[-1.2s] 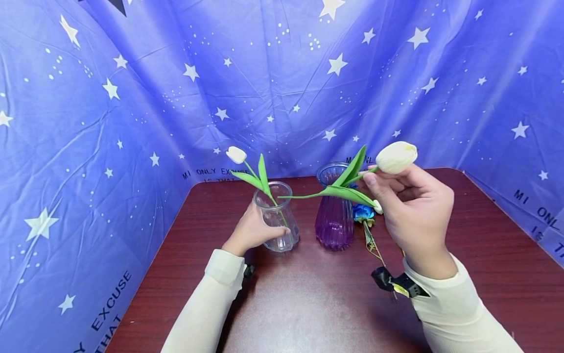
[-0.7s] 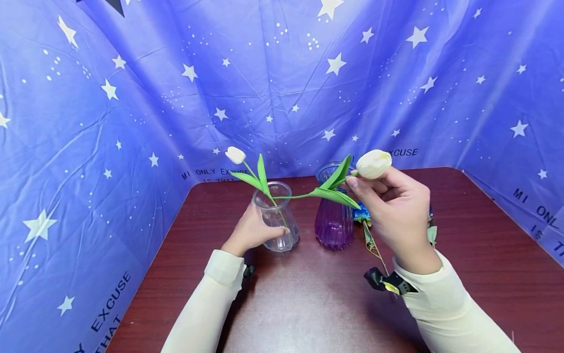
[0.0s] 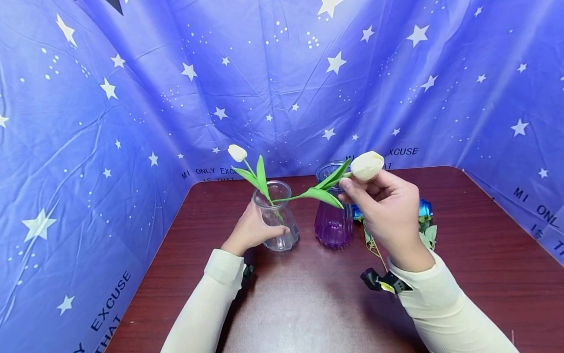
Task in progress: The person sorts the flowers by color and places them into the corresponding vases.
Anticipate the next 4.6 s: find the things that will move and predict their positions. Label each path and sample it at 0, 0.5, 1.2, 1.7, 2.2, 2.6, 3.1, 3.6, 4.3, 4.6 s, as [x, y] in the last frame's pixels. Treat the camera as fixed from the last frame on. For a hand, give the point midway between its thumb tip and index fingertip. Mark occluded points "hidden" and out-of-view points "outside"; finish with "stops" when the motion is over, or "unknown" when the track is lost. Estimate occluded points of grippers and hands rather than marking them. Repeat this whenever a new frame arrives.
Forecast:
white tulip with spread leaves: [323, 187] [319, 189] [314, 190] [308, 192] [303, 194] [301, 194] [297, 194] [294, 194] [290, 194] [286, 192]
right hand: [353, 180] [350, 183] [344, 187] [339, 191] [333, 193] [330, 195] [331, 191] [324, 186] [320, 187] [315, 182]

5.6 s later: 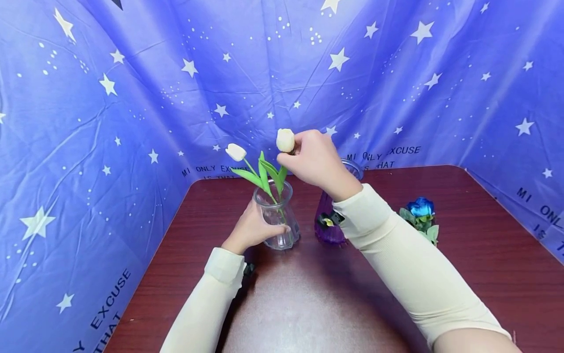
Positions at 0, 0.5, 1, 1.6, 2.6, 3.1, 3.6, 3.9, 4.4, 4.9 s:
right hand: [296, 159] [284, 155] [289, 153] [299, 159] [340, 177] [382, 186] [395, 189] [395, 199] [398, 204] [398, 209]

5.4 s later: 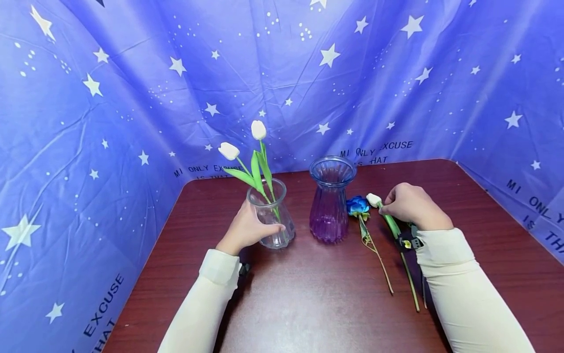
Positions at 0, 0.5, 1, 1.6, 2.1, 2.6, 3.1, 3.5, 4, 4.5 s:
white tulip with folded leaves: [397, 234] [397, 234] [397, 234] [396, 235] [396, 235] [398, 231] [397, 226] [397, 222] [399, 217] [398, 212]
right hand: [392, 213] [396, 216] [397, 218] [397, 221] [399, 221] [401, 216] [404, 210] [404, 206] [404, 198] [402, 192]

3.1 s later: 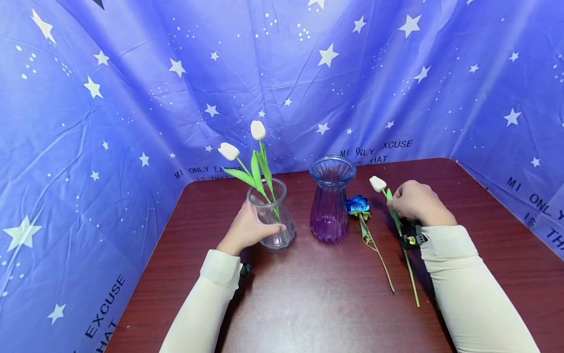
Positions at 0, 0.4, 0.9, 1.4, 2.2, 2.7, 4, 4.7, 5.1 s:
white tulip with folded leaves: [397, 225] [397, 221] [399, 215] [398, 210] [400, 202] [398, 198] [395, 192] [390, 190] [382, 187]
right hand: [405, 209] [404, 204] [404, 196] [402, 191] [403, 181] [405, 177] [408, 176] [405, 175] [398, 172]

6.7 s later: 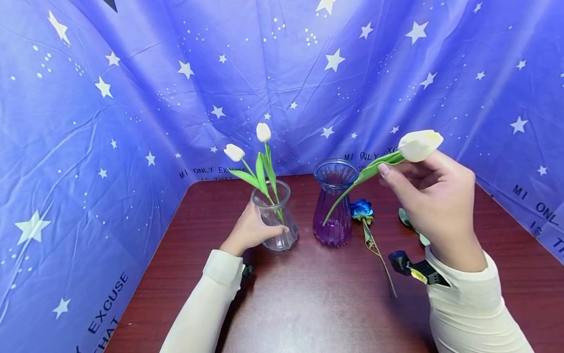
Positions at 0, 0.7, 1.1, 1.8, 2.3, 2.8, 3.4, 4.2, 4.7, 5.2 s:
white tulip with folded leaves: [368, 172] [370, 164] [367, 163] [344, 173] [325, 183] [313, 189] [297, 186] [272, 201] [255, 201] [250, 202]
right hand: [396, 165] [401, 160] [398, 160] [369, 173] [351, 183] [333, 192] [314, 186] [279, 197] [263, 201] [259, 202]

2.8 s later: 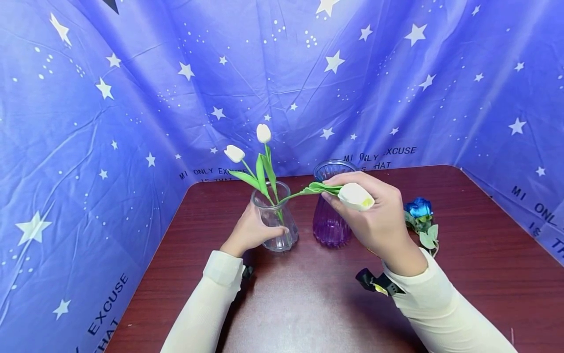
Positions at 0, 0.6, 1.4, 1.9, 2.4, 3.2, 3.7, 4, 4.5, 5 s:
white tulip with folded leaves: [313, 189] [298, 187] [273, 202] [256, 202] [250, 202] [256, 201] stops
left hand: [285, 210] [285, 210] [284, 210] [289, 217] [289, 214] [290, 214] [290, 218] [289, 217] [287, 213] [278, 255]
right hand: [333, 192] [314, 186] [280, 197] [264, 202] [259, 203] [265, 200] [284, 211] [300, 215] [338, 192] [369, 173]

